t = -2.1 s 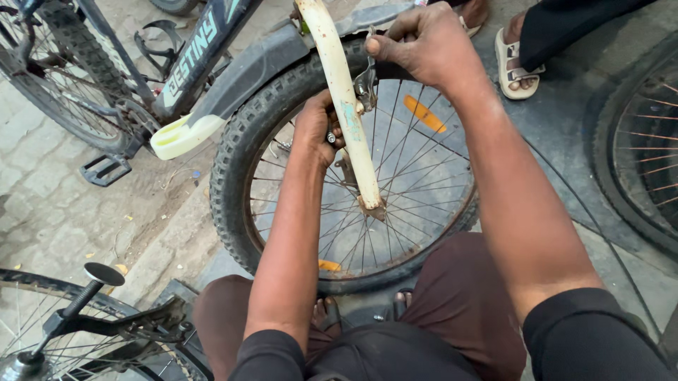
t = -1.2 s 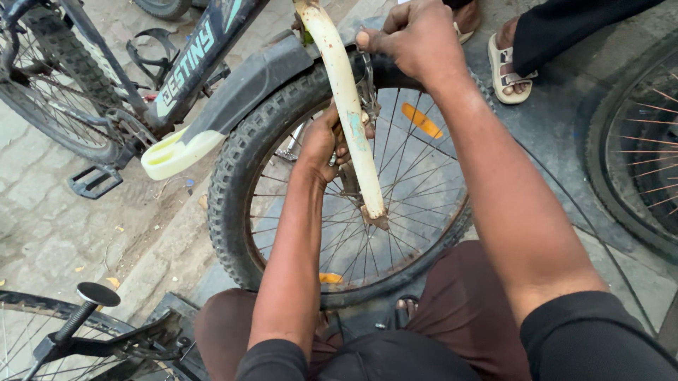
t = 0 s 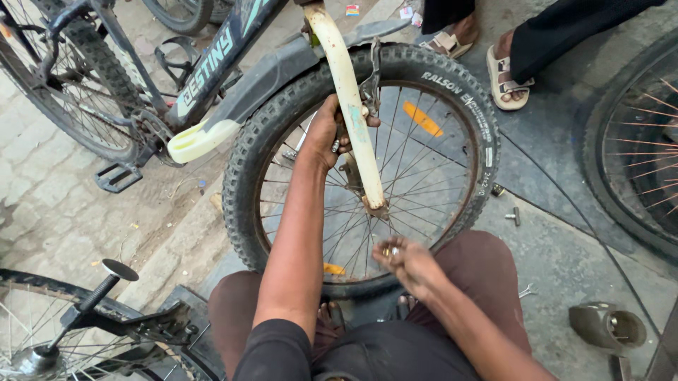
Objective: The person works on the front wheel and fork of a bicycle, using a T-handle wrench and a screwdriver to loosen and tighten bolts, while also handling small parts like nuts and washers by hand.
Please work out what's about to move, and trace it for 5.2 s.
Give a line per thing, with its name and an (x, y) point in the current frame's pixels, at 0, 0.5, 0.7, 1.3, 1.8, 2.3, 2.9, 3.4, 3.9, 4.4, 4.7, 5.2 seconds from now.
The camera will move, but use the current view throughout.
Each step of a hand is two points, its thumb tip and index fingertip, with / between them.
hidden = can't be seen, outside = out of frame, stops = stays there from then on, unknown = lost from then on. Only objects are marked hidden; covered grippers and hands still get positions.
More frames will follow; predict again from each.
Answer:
small silver nut and washers: (391, 251) (406, 248) (406, 244) (404, 132) hidden hidden (417, 286) (409, 278) (388, 269) (395, 243) (400, 240) (387, 256)
brake pad with silver nut: (336, 145) (337, 139) (336, 137) (341, 140) (348, 139) (349, 134) (343, 134) (343, 134) (343, 134) (343, 134) (342, 131) (352, 123)
left hand: (341, 96)/(364, 108) (339, 89)/(359, 106) (338, 85)/(356, 105) (343, 89)/(363, 101) (348, 87)/(369, 99) (347, 83)/(367, 98) (345, 81)/(362, 98) (345, 72)/(359, 92) unknown
right hand: (393, 260)/(388, 240) (401, 245)/(395, 244) (404, 241)/(396, 238) (387, 134)/(387, 127) (372, 91)/(366, 85) (416, 171)/(420, 172) (406, 284)/(398, 278) (405, 259)/(396, 267) (392, 265)/(385, 259) (397, 232)/(394, 227) (395, 225)/(394, 223) (390, 259)/(379, 241)

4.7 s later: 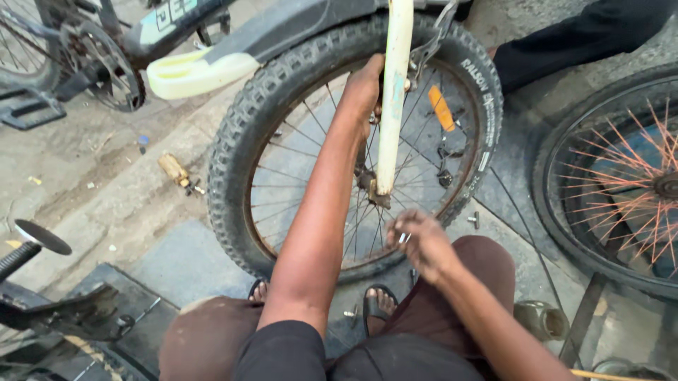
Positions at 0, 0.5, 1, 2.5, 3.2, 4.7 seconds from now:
small silver nut and washers: (404, 238) (394, 253) (397, 260) (431, 95) (410, 215) (410, 210)
left hand: (384, 59)/(405, 75) (387, 66)/(397, 88) (384, 52)/(403, 76) (384, 60)/(403, 80) (386, 61)/(404, 87) (383, 56)/(404, 81)
right hand: (401, 223)/(399, 221) (399, 256)/(384, 238) (401, 246)/(393, 239) (418, 74)/(420, 67) (407, 204)/(408, 196) (416, 207)/(414, 199)

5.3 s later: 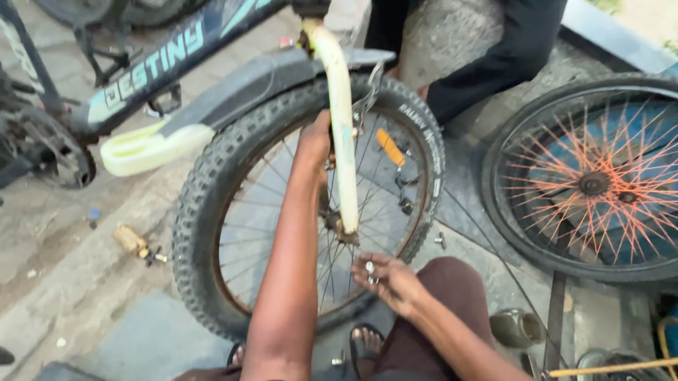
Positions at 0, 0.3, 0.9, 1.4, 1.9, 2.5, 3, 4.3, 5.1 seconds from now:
small silver nut and washers: (371, 273) (369, 285) (374, 288) (372, 312) hidden hidden hidden (362, 294) (374, 307)
left hand: (333, 112)/(350, 128) (348, 120)/(351, 122) (336, 112)/(353, 127) (340, 115)/(357, 130) (340, 108)/(355, 121) (335, 110)/(351, 124) (344, 110)/(359, 126) (334, 118)/(346, 137) (335, 119)/(343, 136)
right hand: (371, 268)/(362, 257) (367, 276)/(360, 269) (371, 283)/(364, 276) (364, 298)/(355, 292) (346, 282)/(338, 279) (358, 304)/(346, 299) (357, 314)/(347, 307) (366, 303)/(350, 282) (365, 300)/(358, 301)

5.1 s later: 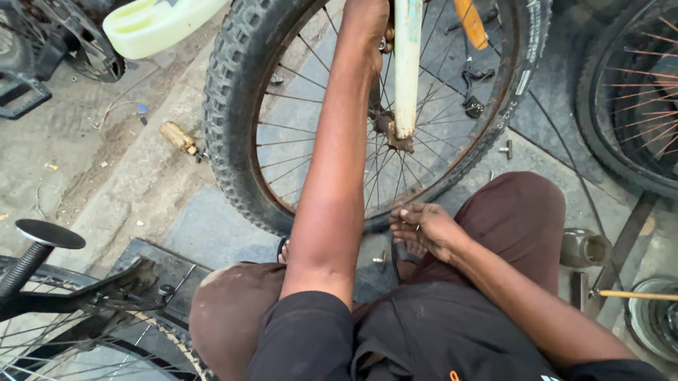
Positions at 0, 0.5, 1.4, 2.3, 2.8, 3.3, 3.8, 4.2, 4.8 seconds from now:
small silver nut and washers: (413, 223) (406, 222) (398, 215) (403, 224) (470, 81) (458, 82) outside outside outside
left hand: outside/(401, 6) outside/(411, 3) outside/(395, 10) outside outside stops
right hand: (404, 215)/(396, 215) (402, 222)/(395, 216) (400, 216)/(391, 206) (400, 225)/(395, 219) (473, 83)/(471, 70) (461, 77)/(462, 70) outside outside outside

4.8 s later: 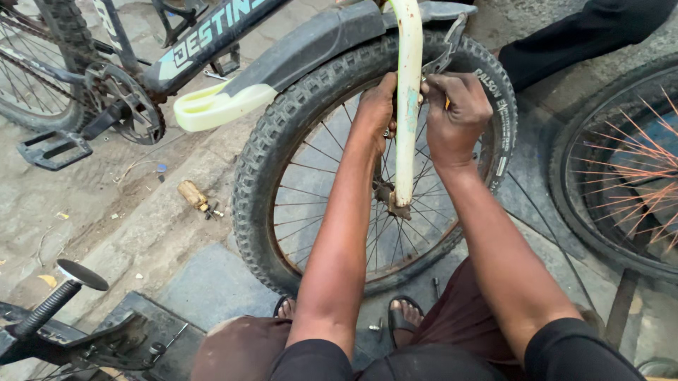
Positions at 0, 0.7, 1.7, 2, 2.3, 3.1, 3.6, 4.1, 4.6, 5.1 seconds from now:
small silver nut and washers: (425, 80) (423, 81) (456, 146) (461, 155) (458, 157) (432, 83) (425, 80) (422, 77) stops
right hand: (429, 83)/(432, 77) (429, 82)/(431, 75) (464, 139)/(462, 133) (479, 140)/(462, 148) (476, 145)/(451, 152) (431, 87)/(437, 84) (428, 85)/(434, 81) (428, 78)/(436, 86) (426, 85)/(430, 74) (426, 74)/(438, 86)

